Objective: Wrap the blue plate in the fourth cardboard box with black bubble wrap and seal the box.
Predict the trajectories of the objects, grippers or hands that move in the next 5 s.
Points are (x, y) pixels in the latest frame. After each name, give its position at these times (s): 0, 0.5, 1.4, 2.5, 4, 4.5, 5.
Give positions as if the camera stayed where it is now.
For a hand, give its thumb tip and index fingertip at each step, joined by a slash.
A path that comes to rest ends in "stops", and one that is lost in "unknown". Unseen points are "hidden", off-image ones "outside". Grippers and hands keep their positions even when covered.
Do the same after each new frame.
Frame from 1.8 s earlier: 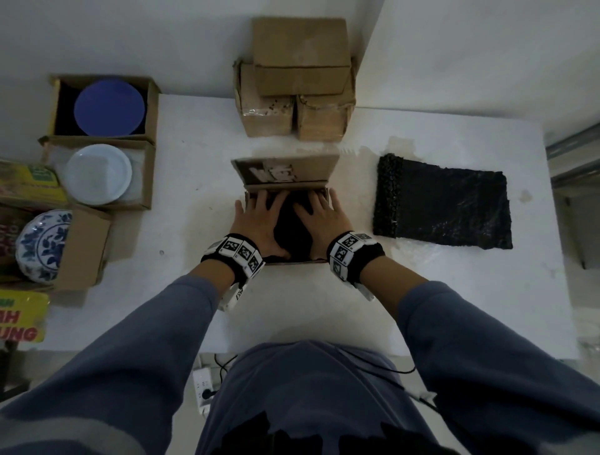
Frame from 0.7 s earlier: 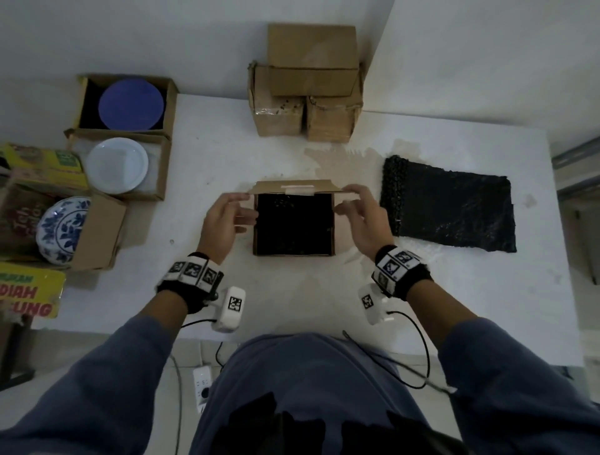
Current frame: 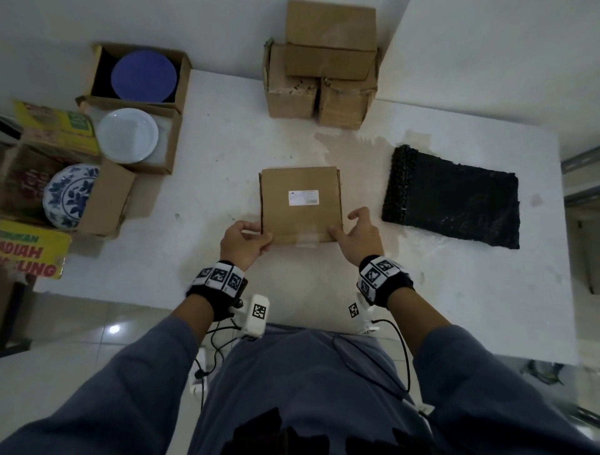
brown cardboard box with white label: (300, 205) (301, 204) (301, 204) (299, 204) (302, 194) (303, 190) (229, 153)
left hand: (271, 234)/(261, 231) (307, 256)/(309, 224) (304, 254)/(295, 262) (308, 251)/(291, 252) (296, 226)/(299, 229) (293, 241)/(289, 219) (224, 190)/(235, 173)
right hand: (331, 224)/(350, 219) (331, 224)/(348, 220) (330, 229)/(339, 206) (332, 230)/(322, 212) (328, 223)/(327, 203) (328, 238)/(323, 206) (269, 199)/(268, 170)

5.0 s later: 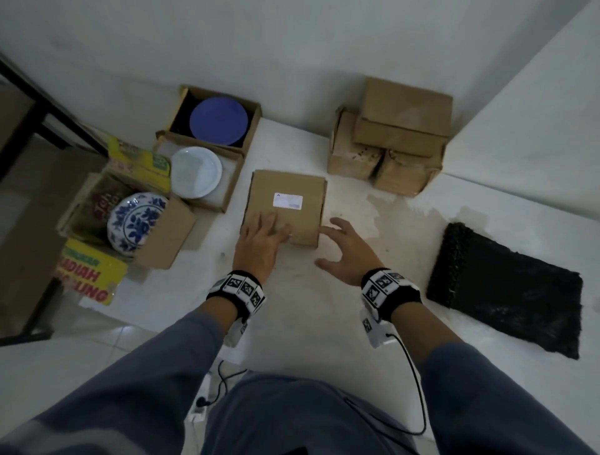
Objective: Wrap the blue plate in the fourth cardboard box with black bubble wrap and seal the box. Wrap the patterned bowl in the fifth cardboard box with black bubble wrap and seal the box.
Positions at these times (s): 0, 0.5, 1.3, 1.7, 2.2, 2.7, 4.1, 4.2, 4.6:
brown cardboard box with white label: (285, 207) (290, 149) (295, 139) stops
cardboard box with yellow printed flaps: (127, 220) (127, 220) hidden hidden hidden hidden (412, 274) stops
blue and white patterned bowl: (137, 222) (137, 222) (137, 222) hidden hidden hidden (433, 286) (433, 286) hidden
black bubble wrap sheet: (506, 289) (506, 289) (506, 289) (506, 289) (506, 289) (506, 289) (482, 239) (478, 262) (415, 300)
left hand: (274, 243)/(288, 229) (275, 174)/(292, 163) unknown
right hand: (317, 262)/(319, 231) (325, 305)/(330, 280) unknown

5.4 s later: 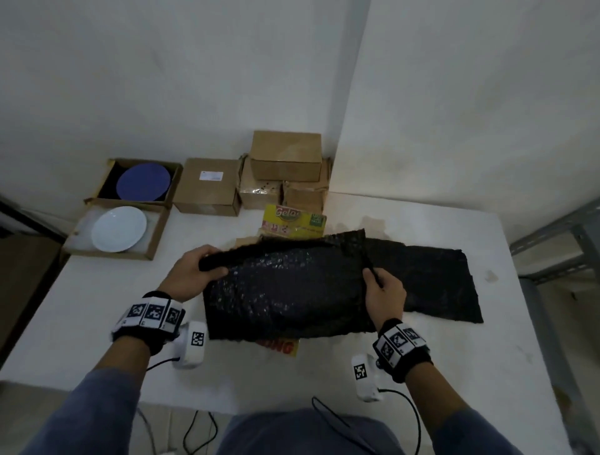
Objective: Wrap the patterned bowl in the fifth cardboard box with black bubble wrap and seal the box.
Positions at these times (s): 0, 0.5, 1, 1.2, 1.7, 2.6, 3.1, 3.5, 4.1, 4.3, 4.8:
cardboard box with yellow printed flaps: (286, 277) (286, 277) (286, 277) (286, 277) (286, 277) (275, 285) (272, 296) (271, 293) stops
black bubble wrap sheet: (286, 288) (300, 273) (302, 271) (303, 278) (297, 281) (296, 278) (291, 283) (289, 287) (287, 300) stops
left hand: (227, 273)/(226, 263) (254, 273)/(264, 253) (260, 281)/(278, 244) (265, 277)/(277, 250) (265, 278)/(272, 269) (260, 326)/(257, 318) (267, 318)/(285, 274) (273, 316)/(280, 270) (272, 305)/(274, 270) (266, 308)/(273, 271) (266, 307)/(269, 270)
right hand: (368, 269)/(362, 280) (331, 274)/(337, 253) (305, 287)/(307, 250) (302, 279)/(304, 257) (300, 280)/(303, 265) (277, 322)/(292, 322) (284, 305)/(287, 295) (269, 310)/(288, 275) (278, 308)/(281, 304) (274, 300)/(278, 302) (275, 298)/(279, 299)

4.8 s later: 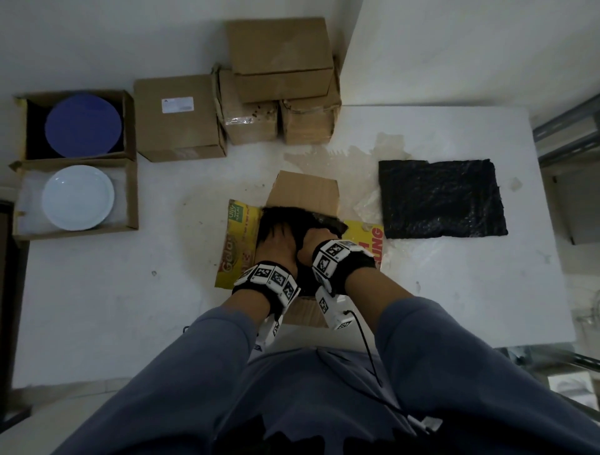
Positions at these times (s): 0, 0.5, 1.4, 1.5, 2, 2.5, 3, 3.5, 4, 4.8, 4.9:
left hand: (291, 262)/(284, 220) (293, 257)/(287, 222) (295, 260)/(284, 221) (294, 259)/(284, 222) (291, 259)/(288, 232) (293, 262)/(288, 223) (292, 259)/(284, 221) (292, 253)/(283, 213) (294, 258)/(282, 220) (294, 254)/(288, 219) (295, 258)/(291, 219)
right hand: (300, 252)/(307, 254) (306, 250)/(310, 252) (304, 247)/(308, 246) (305, 246)/(310, 245) (301, 245)/(308, 244) (302, 247)/(308, 233) (304, 248)/(310, 239) (304, 245)/(309, 242) (302, 249)/(312, 232) (301, 247)/(308, 229) (297, 252)/(308, 223)

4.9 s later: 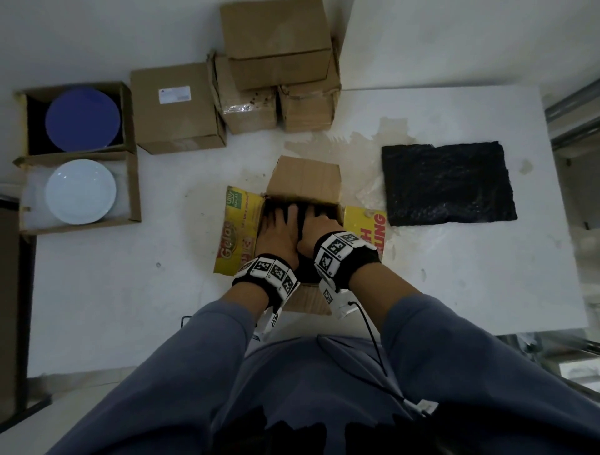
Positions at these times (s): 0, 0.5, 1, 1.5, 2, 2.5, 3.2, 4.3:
cardboard box with yellow printed flaps: (300, 235) (301, 234) (286, 241) (287, 257) (286, 272) (286, 266) (284, 260) (285, 257)
black bubble wrap sheet: (300, 235) (300, 241) (288, 278) (279, 358) (276, 356) (280, 314) (271, 260) (272, 269)
left hand: (298, 247)/(293, 207) (301, 259)/(295, 204) (285, 251)/(291, 226) (246, 279)/(253, 281) (257, 313)/(270, 313) (291, 276)/(270, 237) (284, 255)/(262, 227) (293, 269)/(266, 228)
right hand: (300, 241)/(310, 211) (301, 247)/(314, 211) (323, 222)/(308, 207) (318, 271)/(328, 276) (300, 297)/(305, 291) (293, 261)/(300, 232) (290, 249)/(294, 248) (288, 250)/(299, 218)

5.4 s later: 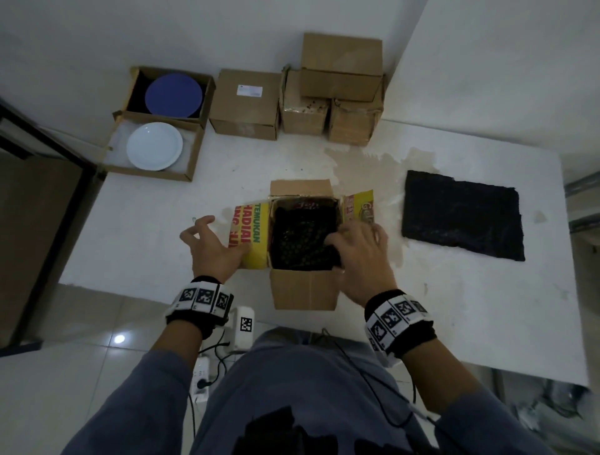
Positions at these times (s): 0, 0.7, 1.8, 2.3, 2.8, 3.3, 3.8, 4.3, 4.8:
cardboard box with yellow printed flaps: (304, 239) (306, 224) (304, 231) (301, 226) (304, 223) (306, 223) (304, 220) (301, 182) (280, 164)
left hand: (249, 244)/(216, 220) (289, 201)/(287, 190) (301, 257)/(302, 224) (267, 220)/(231, 192) (302, 261)/(292, 218) (304, 238)/(308, 222) (312, 261)/(311, 219) (285, 201)/(285, 179) (267, 176)/(252, 162)
right hand: (341, 268)/(332, 239) (324, 251)/(325, 224) (325, 260)/(334, 230) (308, 267)/(321, 242) (309, 237)/(319, 233) (319, 224)/(328, 231) (321, 215)/(333, 229) (311, 194)/(338, 177) (295, 174)/(309, 163)

